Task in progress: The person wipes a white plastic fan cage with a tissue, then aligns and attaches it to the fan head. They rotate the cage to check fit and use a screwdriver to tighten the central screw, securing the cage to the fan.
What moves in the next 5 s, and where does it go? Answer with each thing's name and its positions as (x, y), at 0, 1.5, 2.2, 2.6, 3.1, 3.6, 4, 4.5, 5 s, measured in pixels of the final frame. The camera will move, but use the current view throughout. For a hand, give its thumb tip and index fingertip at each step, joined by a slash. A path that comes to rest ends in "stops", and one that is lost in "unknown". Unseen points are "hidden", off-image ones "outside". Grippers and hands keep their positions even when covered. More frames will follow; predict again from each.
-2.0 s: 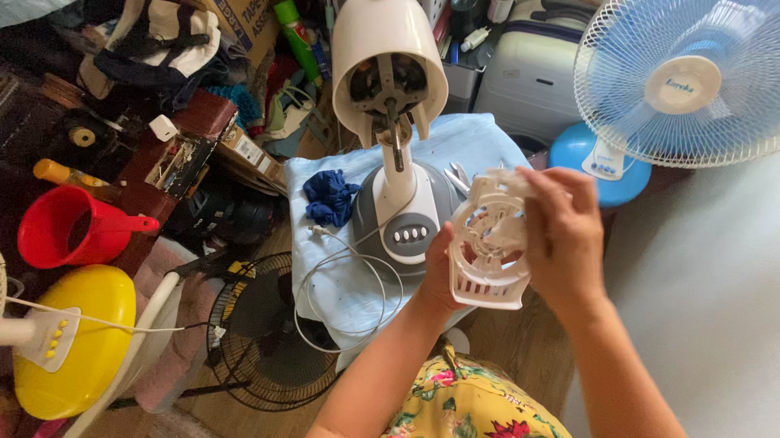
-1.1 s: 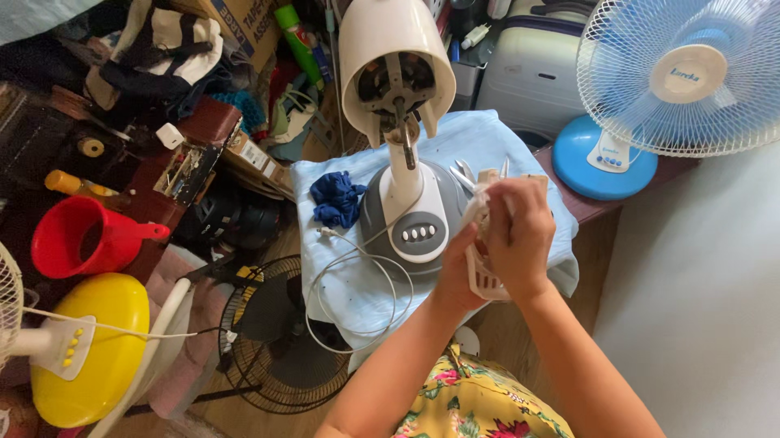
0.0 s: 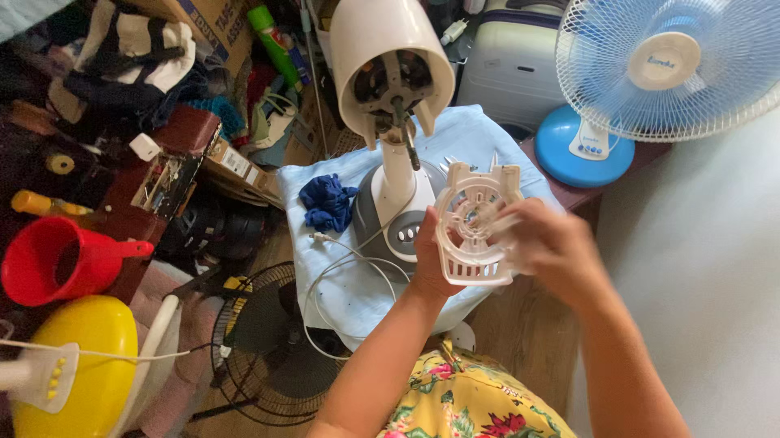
white plastic fan motor cover: (477, 226) (477, 219) (486, 207) (477, 211) (479, 211) (481, 216) (481, 221) (501, 212) (489, 222)
crumpled white tissue: (497, 229) (543, 202) (467, 240) (476, 205) (537, 223) (479, 230) (528, 241) (507, 241) (505, 240)
left hand: (425, 207)/(486, 197) (431, 201)/(489, 190) (443, 213)/(489, 206) (434, 212)/(482, 196) (436, 217)/(479, 197) (454, 227)/(477, 184) (451, 227)/(478, 183) (466, 237)/(496, 187) (454, 220)/(493, 190)
right hand: (514, 237)/(504, 217) (556, 225)/(581, 166) (494, 249)/(479, 225) (483, 248)/(478, 222) (537, 236)/(537, 212) (484, 243)/(474, 230) (528, 239)/(524, 225) (512, 251)/(495, 221) (507, 251)/(496, 235)

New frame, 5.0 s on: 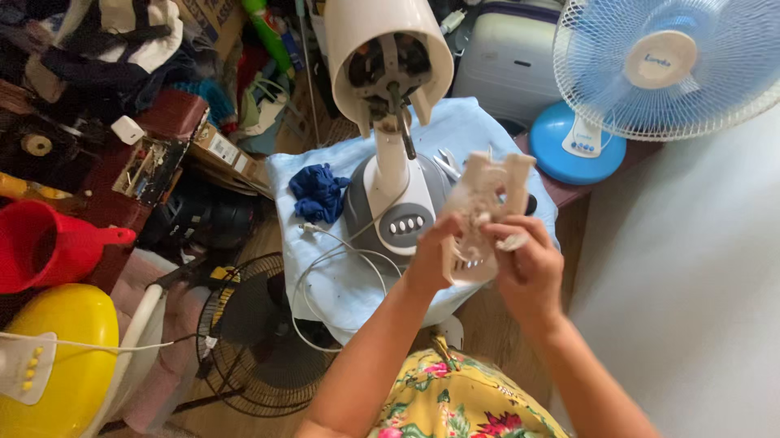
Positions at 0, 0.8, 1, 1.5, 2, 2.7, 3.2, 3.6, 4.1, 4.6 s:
white plastic fan motor cover: (485, 218) (483, 217) (484, 223) (479, 218) (469, 212) (240, 298) (327, 272) (343, 260) (357, 246) (399, 250)
crumpled white tissue: (500, 236) (474, 262) (493, 229) (475, 235) (509, 215) (515, 250) (374, 254) (407, 245) (422, 281) (413, 280)
left hand: (450, 215)/(489, 186) (433, 218)/(483, 203) (435, 222)/(486, 210) (454, 222)/(475, 190) (419, 196)/(475, 191) (289, 287)/(267, 264) (301, 285)/(334, 253) (304, 290)/(346, 247) (303, 248)/(358, 220) (375, 290)/(388, 220)
right hand: (501, 248)/(491, 231) (495, 268)/(477, 253) (499, 250)/(492, 236) (495, 246)/(482, 225) (503, 233)/(487, 226) (516, 235)/(510, 221) (384, 278)/(370, 241) (412, 259)/(399, 246) (431, 293)/(420, 273) (422, 312)/(405, 288)

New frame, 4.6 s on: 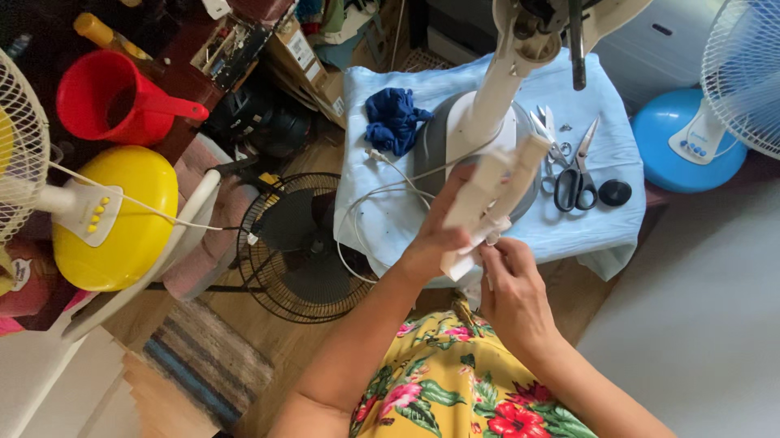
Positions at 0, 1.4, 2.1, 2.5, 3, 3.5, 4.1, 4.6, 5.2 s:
white plastic fan motor cover: (494, 204) (484, 198) (459, 181) (460, 196) (493, 204) (497, 198) (509, 206) (375, 196) (479, 207)
crumpled white tissue: (490, 241) (516, 246) (552, 217) (466, 231) (503, 209) (556, 225) (528, 219) (571, 232) (571, 186)
left hand: (463, 240)/(483, 171) (432, 219)/(483, 177) (450, 205)/(460, 134) (419, 203)/(458, 162) (467, 236)/(492, 172) (449, 209)/(496, 180) (477, 204)/(509, 174) (399, 216)/(381, 157) (425, 203)/(476, 184)
right hand: (490, 275)/(480, 246) (508, 268)/(533, 232) (568, 243)/(569, 210) (488, 258)/(478, 232) (495, 236)/(490, 213) (569, 238)/(558, 213) (543, 233)/(540, 223) (577, 236)/(574, 226) (558, 210)/(568, 190)

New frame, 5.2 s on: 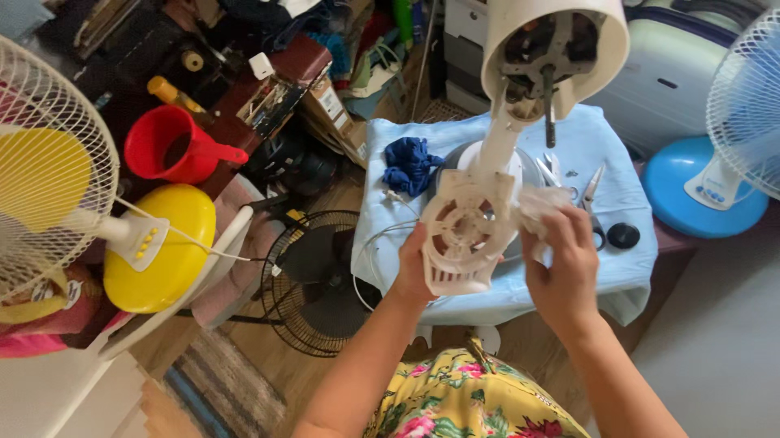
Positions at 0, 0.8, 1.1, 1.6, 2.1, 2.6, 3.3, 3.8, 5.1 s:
white plastic fan motor cover: (467, 231) (410, 186) (419, 190) (448, 205) (449, 228) (463, 238) (466, 232) (489, 251) (510, 258)
crumpled white tissue: (540, 212) (496, 242) (476, 243) (511, 209) (482, 223) (504, 181) (486, 191) (638, 194) (550, 187)
left hand: (418, 227)/(465, 211) (366, 188)/(391, 162) (377, 188)/(396, 169) (401, 202)/(440, 180) (395, 219)/(445, 204) (428, 243)/(471, 219) (435, 236)/(475, 221) (439, 257)/(490, 217) (497, 281)/(507, 226)
right hand: (531, 233)/(536, 215) (489, 246)/(490, 240) (469, 260)/(468, 254) (527, 214)/(522, 197) (490, 246)/(480, 230) (487, 214)/(481, 192) (483, 218)/(476, 198) (627, 206)/(626, 191) (566, 190)/(556, 185)

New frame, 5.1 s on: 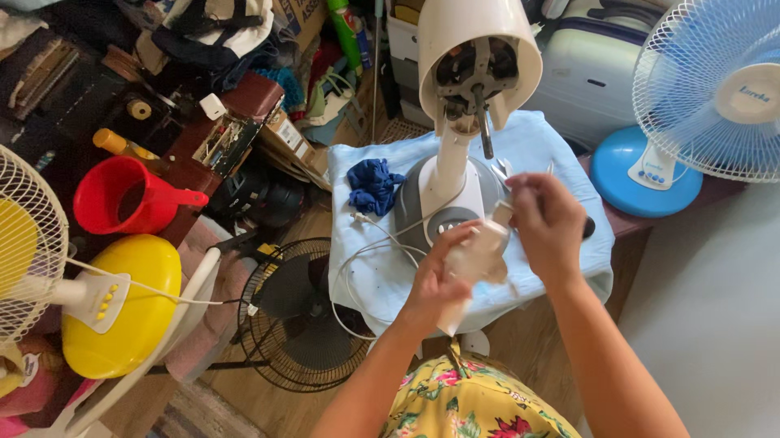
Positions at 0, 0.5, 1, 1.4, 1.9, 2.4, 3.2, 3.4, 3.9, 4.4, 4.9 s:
white plastic fan motor cover: (475, 262) (482, 287) (325, 285) (284, 327) (238, 339) (299, 309) (388, 287) (374, 292) (391, 280) (408, 250) (428, 226)
crumpled white tissue: (505, 189) (472, 220) (449, 242) (377, 256) (396, 241) (418, 222) hidden hidden hidden (470, 198) (514, 183)
left hand: (466, 285)/(469, 231) (463, 273)/(468, 261) (289, 286)/(331, 266) (242, 339)/(283, 301) (188, 350)/(243, 305) (263, 302)/(308, 282) (349, 275)/(395, 257) (330, 282)/(373, 254) (341, 281)/(388, 243) (378, 250)/(409, 216) (378, 235)/(435, 194)
right hand: (519, 190)/(510, 186) (483, 266)/(473, 263) (445, 245)/(450, 235) (390, 261)/(377, 248) (354, 278)/(332, 264) (422, 230)/(418, 207) (484, 156)/(472, 138) (513, 232)/(511, 234) (398, 223)/(382, 218) (478, 195)/(481, 182) (536, 203)/(528, 178)

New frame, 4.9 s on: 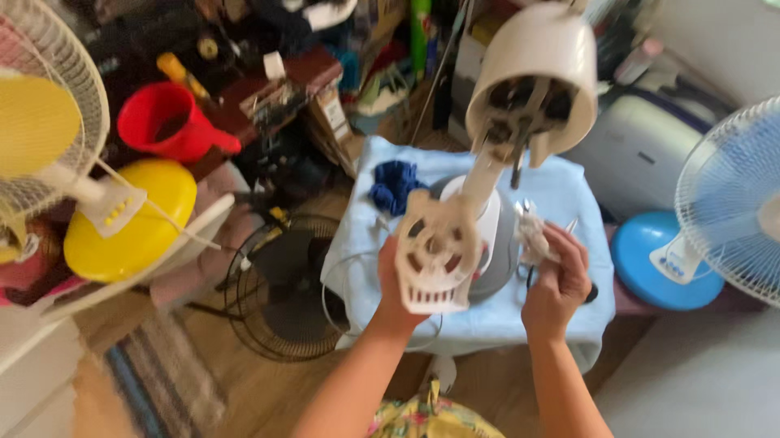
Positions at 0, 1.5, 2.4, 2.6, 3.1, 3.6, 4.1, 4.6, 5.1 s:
white plastic fan motor cover: (436, 251) (457, 261) (463, 255) (460, 251) (455, 251) (436, 241) (414, 228) (407, 222) (406, 219)
crumpled white tissue: (531, 236) (483, 241) (532, 244) (579, 257) (553, 248) (500, 254) (452, 261) hidden hidden
left hand: (388, 243)/(453, 223) (444, 245)/(456, 234) (442, 245)/(448, 225) (440, 244)/(446, 226) (430, 244)/(437, 228) (418, 239)/(419, 222) (389, 229)/(393, 214) (386, 223)/(389, 209) (385, 218)/(389, 205)
right hand: (546, 262)/(546, 236) (495, 243)/(490, 232) (531, 239)/(539, 235) (572, 255)/(588, 241) (559, 238)/(551, 241) (469, 266)/(475, 258) (463, 261)/(452, 248) (424, 269)/(414, 253) (430, 272)/(417, 252)

